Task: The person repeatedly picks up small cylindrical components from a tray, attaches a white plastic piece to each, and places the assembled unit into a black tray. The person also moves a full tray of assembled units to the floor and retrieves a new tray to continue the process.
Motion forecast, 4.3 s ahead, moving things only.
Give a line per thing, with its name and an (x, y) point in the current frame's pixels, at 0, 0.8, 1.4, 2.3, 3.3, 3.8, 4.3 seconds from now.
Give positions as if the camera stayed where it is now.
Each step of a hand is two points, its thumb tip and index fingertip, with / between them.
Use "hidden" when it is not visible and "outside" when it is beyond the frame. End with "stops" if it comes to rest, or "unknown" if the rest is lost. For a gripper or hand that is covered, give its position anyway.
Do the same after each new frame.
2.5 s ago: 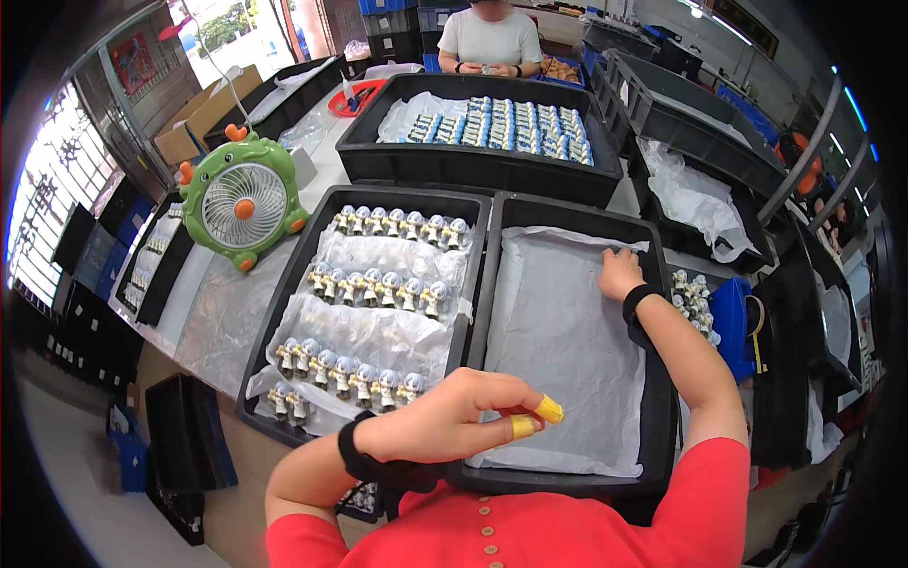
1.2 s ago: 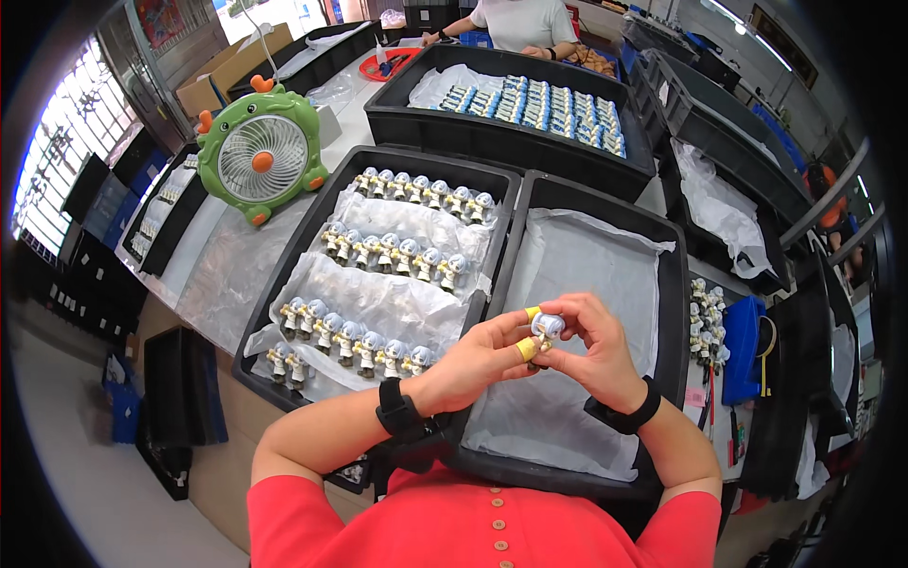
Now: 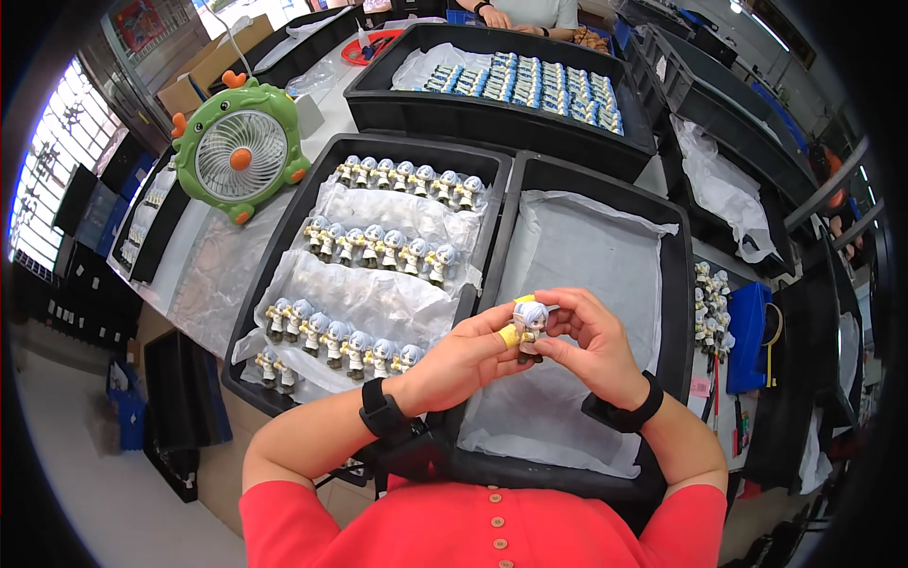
small white figurine with pale blue hair: (529, 328) (528, 318) (527, 318) (525, 313) (605, 254) (593, 260) (554, 307)
left hand: (514, 335)/(539, 304) (519, 321)/(531, 290) (521, 323)/(525, 292) (521, 318)/(521, 284) (518, 332)/(529, 302) (517, 333)/(531, 308) (527, 329)/(525, 284)
right hand: (541, 343)/(538, 297) (544, 333)/(535, 289) (538, 336)/(530, 287) (525, 356)/(529, 274) (583, 292)/(612, 217) (578, 297)/(598, 225) (546, 341)/(559, 265)

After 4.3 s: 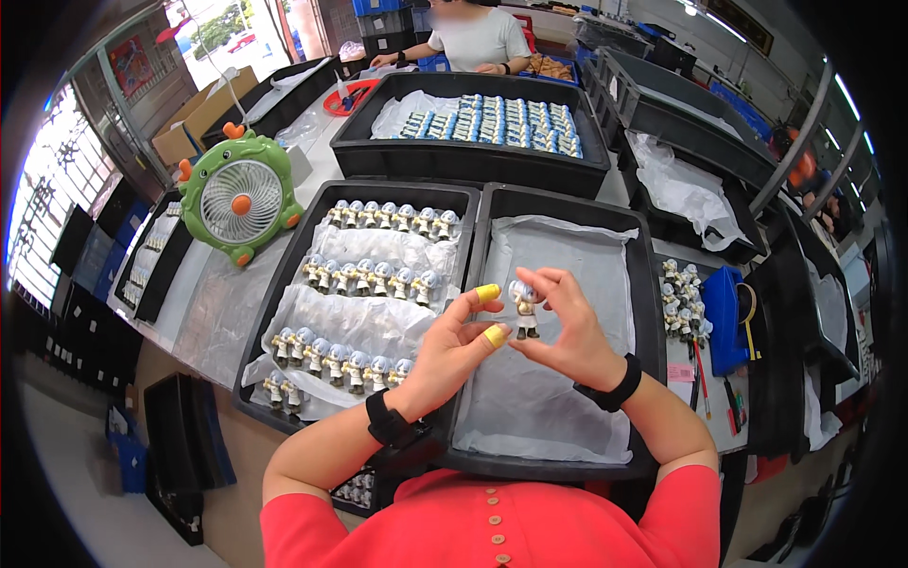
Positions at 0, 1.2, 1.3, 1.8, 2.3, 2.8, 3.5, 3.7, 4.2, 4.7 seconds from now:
small white figurine with pale blue hair: (524, 308) (501, 333) (501, 334) (507, 330) (488, 329) (406, 316) (368, 296) (368, 293) (377, 293) (380, 293)
left hand: (501, 328)/(497, 293) (489, 320)/(522, 306) (490, 321)/(522, 304) (490, 311)/(520, 300) (487, 318)/(499, 306) (410, 313)/(419, 294) (366, 293)/(373, 264) (366, 289)/(374, 261) (374, 288)/(385, 264) (379, 289)/(388, 266)
right hand: (521, 340)/(522, 271) (511, 365)/(515, 272) (511, 366)/(516, 273) (514, 364)/(514, 279) (510, 368)/(506, 296) (423, 261)/(422, 253) (331, 275)/(335, 250) (331, 274)/(335, 251) (329, 273)/(323, 253) (334, 268)/(325, 254)

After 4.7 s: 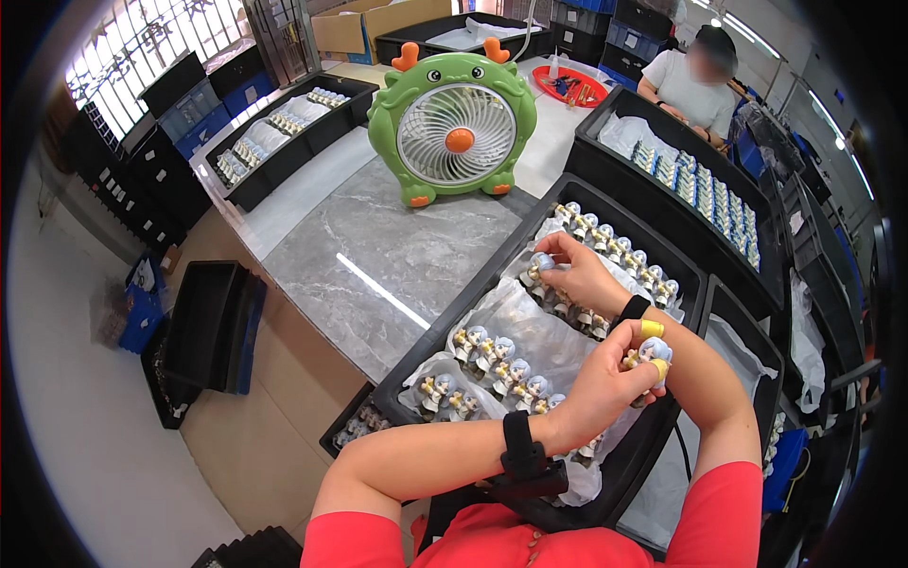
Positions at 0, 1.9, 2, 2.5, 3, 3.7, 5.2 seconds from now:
small white figurine with pale blue hair: (650, 365) (663, 359) (674, 376) (711, 420) (704, 425) (701, 423) (718, 434)
left hand: (661, 366)/(662, 338) (658, 386)/(668, 326) (669, 404)/(685, 342) (707, 445)/(723, 395) (707, 443)/(710, 399) (705, 441)/(705, 398) (717, 435)/(726, 397)
right hand: (543, 275)/(538, 253) (672, 393)/(667, 348) (684, 400)/(681, 355) (727, 424)/(726, 394) (720, 421)/(713, 407) (718, 425)/(713, 412) (696, 457)/(735, 404)

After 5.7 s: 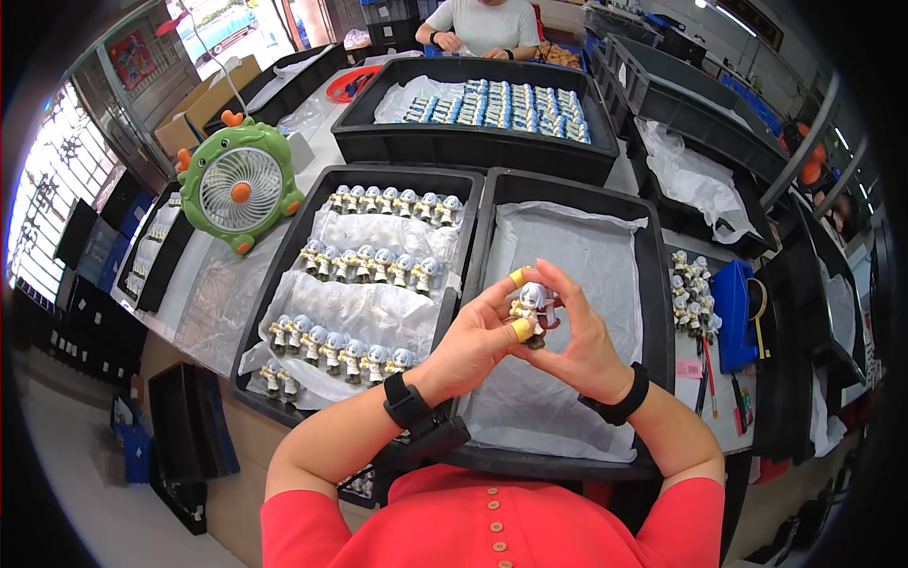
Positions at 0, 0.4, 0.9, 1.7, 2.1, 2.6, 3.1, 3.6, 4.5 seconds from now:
small white figurine with pale blue hair: (531, 312) (534, 325) (373, 278) hidden hidden hidden hidden (297, 394) (297, 394)
black tray with only a white paper liner: (562, 324) (562, 324) (562, 324) (562, 324) (562, 324) (562, 324) (562, 324) (562, 329) (581, 321)
left hand: (531, 324)/(534, 272) (532, 313)/(540, 290) (379, 275)/(411, 252) (317, 372)/(309, 347) (323, 384)/(311, 359) (301, 386)/(298, 363) (409, 435)/(422, 397) (460, 459)/(473, 424) (455, 447)/(465, 398)
right hand: (520, 351)/(542, 263) (522, 355)/(533, 284) (550, 343)/(567, 259) (517, 360)/(504, 341) (518, 360)/(507, 342) (513, 360)/(506, 343) (689, 307)/(686, 307) (650, 368)/(646, 349) (659, 376)/(658, 335)

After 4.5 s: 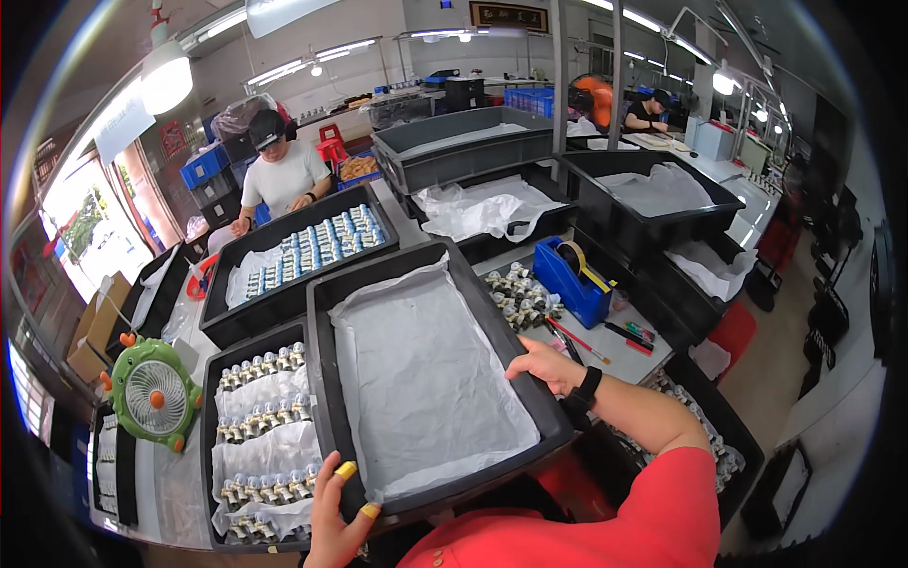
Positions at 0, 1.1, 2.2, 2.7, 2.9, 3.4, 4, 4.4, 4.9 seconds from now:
black tray with only a white paper liner: (430, 376) (637, 160) hidden hidden hidden hidden hidden hidden hidden
left hand: (369, 504)/(350, 466) (337, 487)/(311, 457) outside outside outside outside outside outside outside
right hand: (508, 373)/(491, 347) (692, 196)/(690, 176) (507, 211)/(488, 197) (377, 369)/(372, 356) (352, 372)/(351, 350) (330, 362)/(334, 351) (354, 374)/(353, 365) (402, 373)/(397, 362) outside

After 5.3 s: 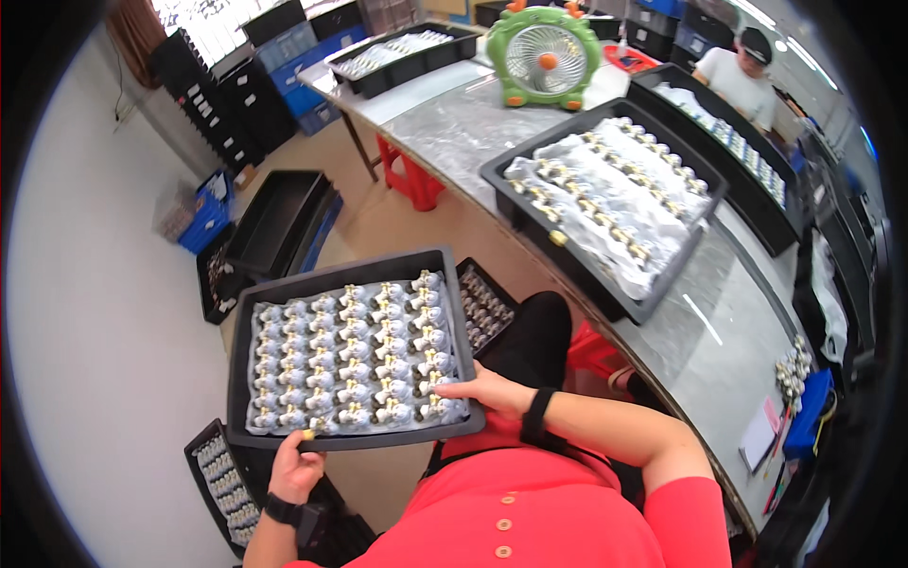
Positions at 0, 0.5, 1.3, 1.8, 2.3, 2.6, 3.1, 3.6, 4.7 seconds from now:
black tray packed with six rows of figurines: (352, 352) (462, 416) (628, 489) (639, 464) (667, 442) (653, 399) (649, 360) (712, 337) (730, 323)
left hand: (301, 427)/(312, 428) (321, 482)/(338, 478) (543, 535)/(561, 530) (504, 395)/(532, 407) (546, 480)/(559, 477) (549, 489)/(567, 479) (595, 477)/(608, 481) (690, 439)/(693, 453) (592, 319)/(614, 303)
right hand: (439, 389)/(440, 363) (595, 530)/(594, 458) outside/(677, 558) (694, 566)/(695, 547) (773, 475)/(776, 458) (781, 386)/(777, 372) (756, 319)/(761, 285) (741, 437)/(755, 403) (750, 413)/(762, 382)

